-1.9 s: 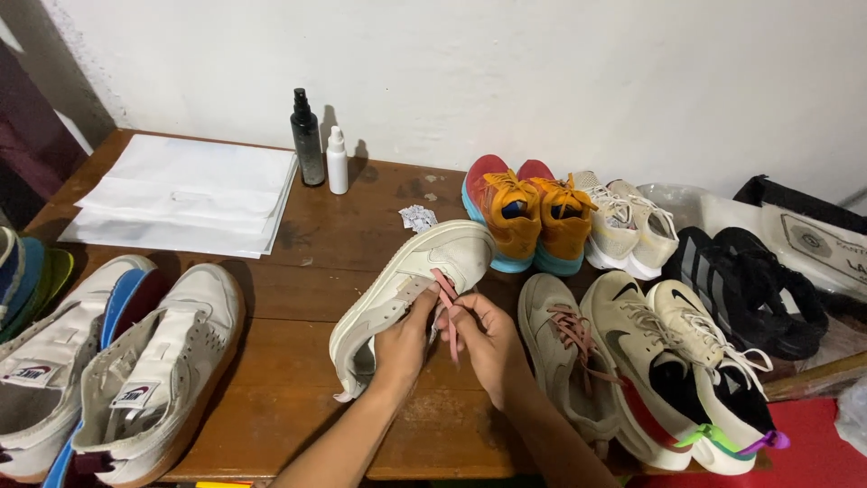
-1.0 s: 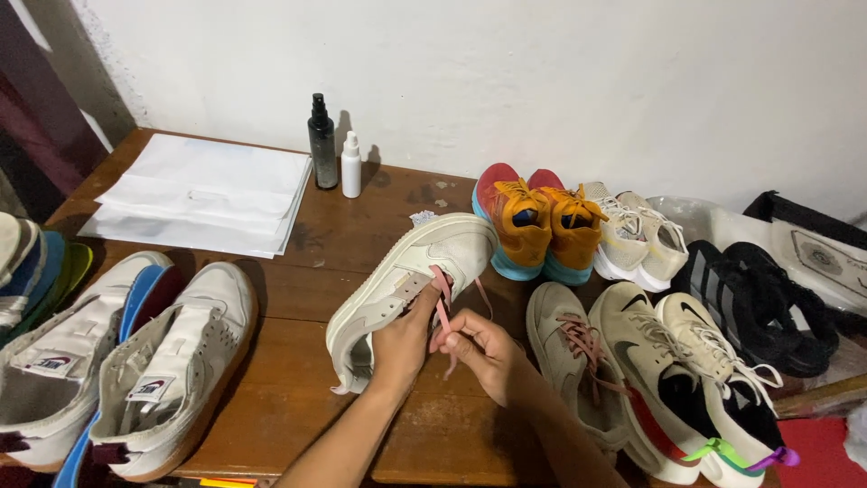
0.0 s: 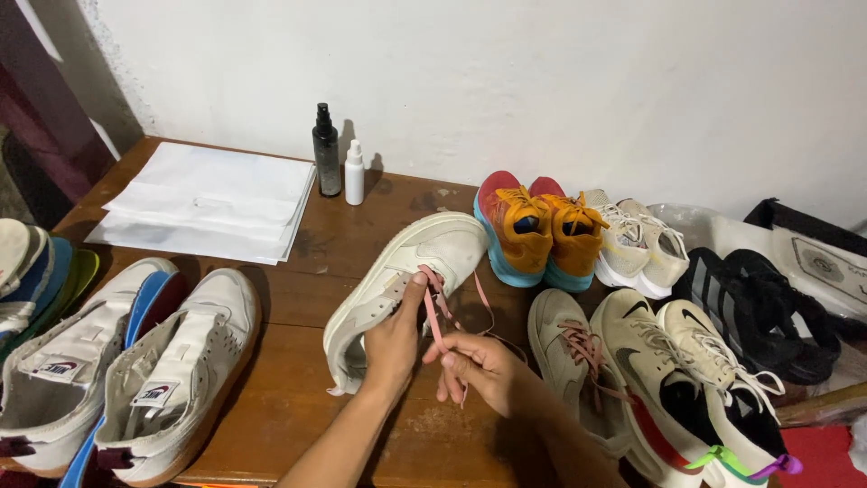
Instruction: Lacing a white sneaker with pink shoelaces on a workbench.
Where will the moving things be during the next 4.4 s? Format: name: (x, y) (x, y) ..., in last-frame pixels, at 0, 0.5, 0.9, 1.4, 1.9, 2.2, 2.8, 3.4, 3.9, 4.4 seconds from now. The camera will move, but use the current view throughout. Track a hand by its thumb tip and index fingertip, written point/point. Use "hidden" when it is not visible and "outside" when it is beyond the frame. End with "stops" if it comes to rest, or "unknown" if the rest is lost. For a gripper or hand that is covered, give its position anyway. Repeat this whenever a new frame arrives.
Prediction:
left hand: (420, 275)/(434, 292) (430, 279)/(449, 312) (428, 280)/(439, 284) (430, 282)/(450, 308) (433, 282)/(451, 312) (427, 279)/(447, 296) (425, 279)/(446, 303) (434, 286)/(447, 284) (428, 285)/(450, 301) (421, 280)/(447, 292)
right hand: (442, 358)/(425, 364) (447, 335)/(437, 352) (446, 340)/(442, 362) (448, 337)/(436, 354) (441, 344)/(435, 369) (440, 356)/(438, 378) (433, 351)/(431, 367) (440, 346)/(440, 359) (439, 351)/(441, 371) (440, 344)/(433, 352)

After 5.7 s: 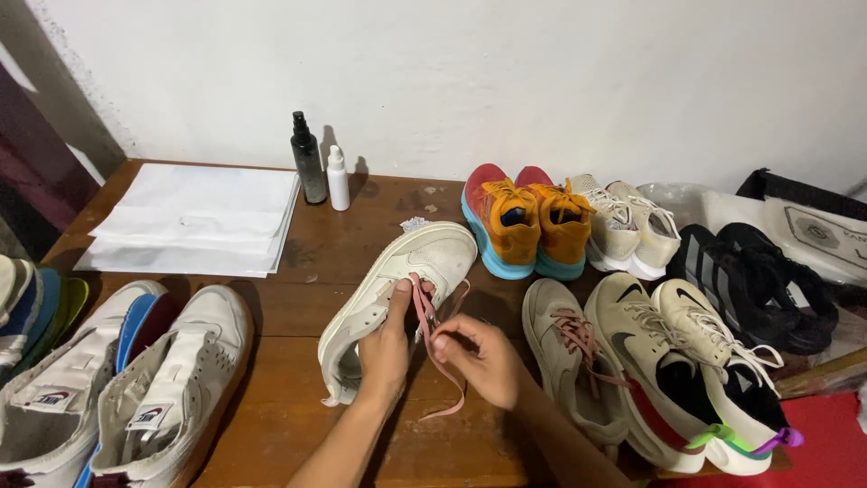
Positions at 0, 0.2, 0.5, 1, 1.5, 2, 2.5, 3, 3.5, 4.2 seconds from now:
white sneaker: (392, 297) (393, 298) (391, 297) (396, 300) (394, 296) (398, 299) (377, 355) (356, 335) (376, 311) (377, 303)
pink shoelace: (427, 320) (426, 317) (425, 315) (430, 320) (425, 316) (433, 316) (420, 343) (397, 315) (396, 307) (413, 309)
left hand: (403, 281)/(422, 281) (403, 282)/(427, 281) (403, 281)/(427, 279) (413, 285)/(429, 290) (405, 281)/(431, 287) (414, 283)/(422, 304) (432, 320)/(391, 341) (378, 304)/(366, 319) (369, 298)/(387, 296) (375, 295)/(394, 294)
right hand: (438, 342)/(431, 343) (423, 351)/(423, 350) (424, 350)/(425, 342) (423, 373)/(434, 382) (443, 343)/(428, 341) (440, 308)/(448, 298) (467, 322)/(471, 315) (479, 314)/(482, 323) (491, 317)/(461, 272) (440, 295)/(435, 296)

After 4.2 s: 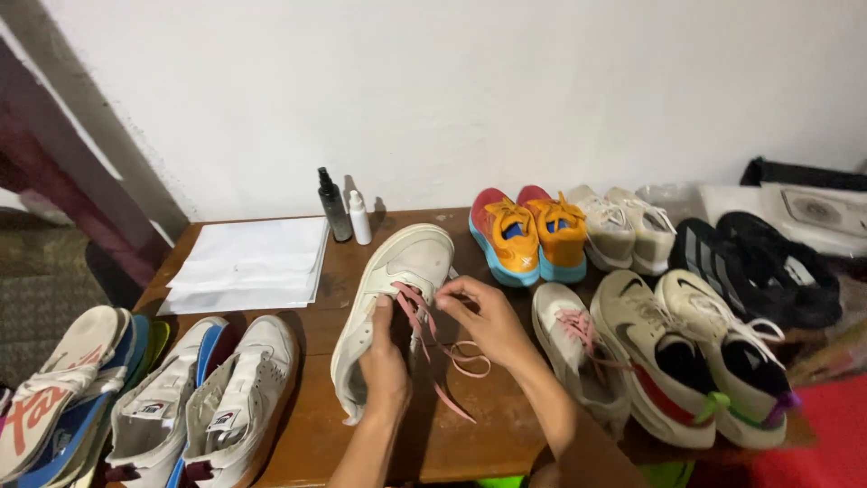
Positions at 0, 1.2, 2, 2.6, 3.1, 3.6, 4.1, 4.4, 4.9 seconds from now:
white sneaker: (387, 309) (387, 315) (352, 321) (359, 320) (381, 316) (376, 334) stops
pink shoelace: (419, 313) (405, 313) (448, 310) (424, 323) (403, 332) (412, 338) (423, 328) (421, 307) (407, 329)
left hand: (383, 300)/(403, 303) (371, 303)/(391, 298) (333, 313)/(348, 310) (347, 306)/(369, 300) (376, 308)/(409, 309) (395, 315)/(406, 312) (398, 318)/(407, 320) (375, 310)/(400, 308) (380, 308)/(394, 328)
right hand: (439, 299)/(436, 302) (451, 313)/(442, 308) (723, 330)/(685, 333) (538, 273)/(529, 256) (446, 330)/(442, 336) (413, 351)/(417, 349) (437, 327)/(433, 332) (489, 296)/(502, 323) (412, 358)/(408, 346)

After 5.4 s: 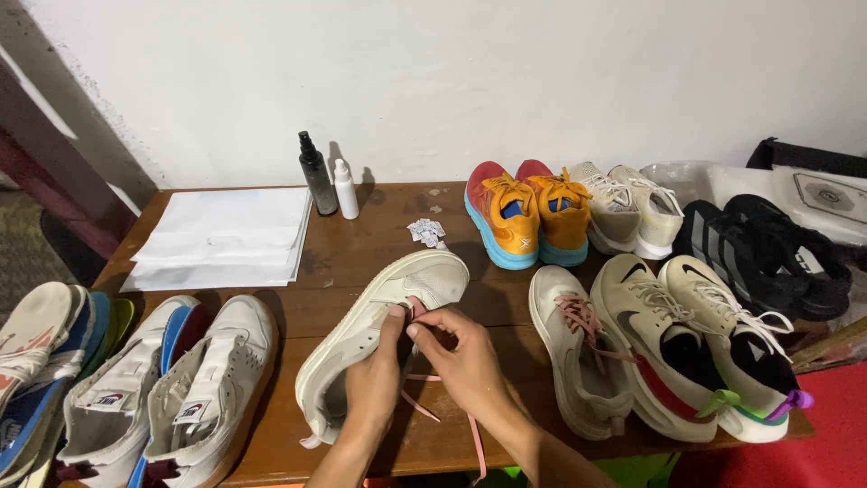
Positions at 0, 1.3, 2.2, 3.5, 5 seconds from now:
pink shoelace: (416, 319) (405, 329) (413, 324) (412, 333) (395, 325)
left hand: (395, 310)/(399, 302) (376, 301)/(401, 319) (394, 310)/(405, 300) (391, 307)/(409, 304) (364, 298)/(380, 294)
right hand: (412, 328)/(411, 329) (411, 365)/(415, 374) (412, 338)/(414, 351) (415, 351)/(424, 363) (399, 357)/(403, 342)

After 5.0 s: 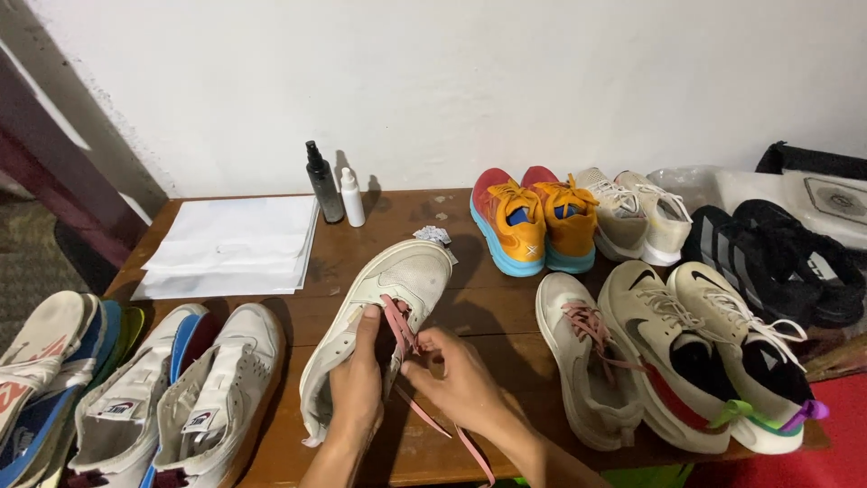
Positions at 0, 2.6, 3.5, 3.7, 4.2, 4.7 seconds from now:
white sneaker: (374, 327) (346, 344) (338, 353) (371, 386) (366, 345) (362, 337)
pink shoelace: (401, 333) (376, 349) (395, 391) (419, 394) (415, 362) (406, 349)
left hand: (370, 307)/(386, 303) (349, 322)/(369, 325) (344, 313)/(362, 320) (362, 333)/(387, 335) (361, 340)/(369, 311) (363, 328)/(362, 313)
right hand: (404, 366)/(409, 351) (830, 81)/(795, 116) outside (556, 372)/(537, 351) (541, 237)/(528, 269) (483, 316)/(490, 349)

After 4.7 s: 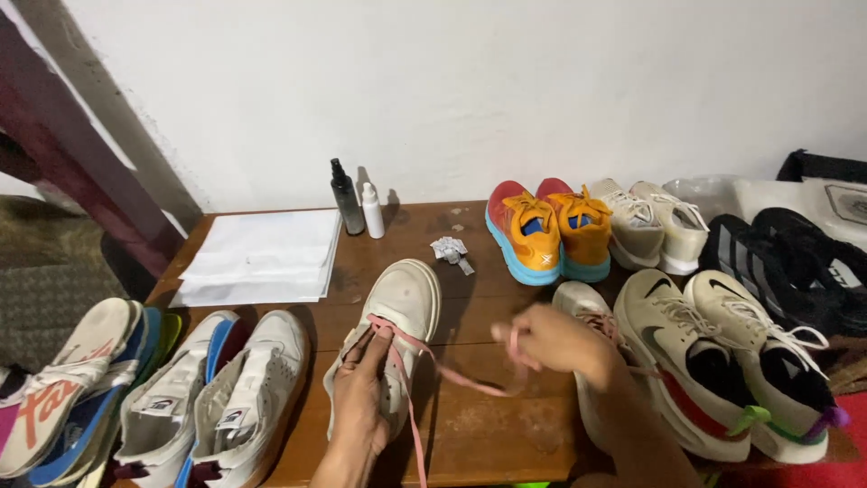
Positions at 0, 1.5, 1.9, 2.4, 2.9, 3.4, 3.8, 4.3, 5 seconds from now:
white sneaker: (386, 342) (422, 357) (422, 358) (416, 362) (413, 362) (423, 360) (416, 354) (424, 358) (430, 381)
pink shoelace: (427, 355) (442, 374) (432, 353) (434, 370) (436, 357) (436, 349) (438, 345) (443, 347) (452, 359)
left hand: (387, 333)/(386, 319) (420, 336)/(430, 340) (426, 354)/(425, 336) (420, 356)/(422, 337) (422, 345)/(421, 334) (432, 353)/(423, 330) (439, 351)/(447, 335) (443, 352)/(450, 338) (447, 365)/(451, 356)
right hand: (501, 324)/(508, 357) (459, 349)/(442, 389) (460, 342)/(448, 336) (451, 377)/(438, 385) (455, 346)/(449, 338) (455, 342)/(457, 339) (456, 345)/(460, 345) (462, 345)/(461, 340) (453, 362)/(464, 347)

